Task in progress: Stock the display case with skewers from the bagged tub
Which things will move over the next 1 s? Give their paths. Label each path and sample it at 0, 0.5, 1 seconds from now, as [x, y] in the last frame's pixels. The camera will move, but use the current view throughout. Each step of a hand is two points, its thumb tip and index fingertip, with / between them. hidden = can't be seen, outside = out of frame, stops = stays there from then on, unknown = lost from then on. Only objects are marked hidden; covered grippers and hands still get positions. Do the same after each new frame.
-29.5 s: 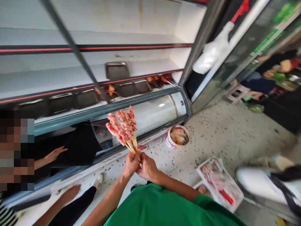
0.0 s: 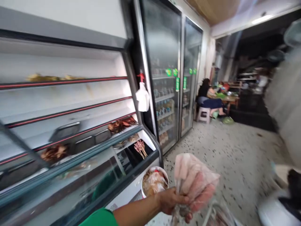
plastic bag of pink skewers: [194, 183] [55, 178] [45, 153]
left hand: [188, 202]/[193, 205] [59, 188]/[66, 192] [47, 157]/[55, 161]

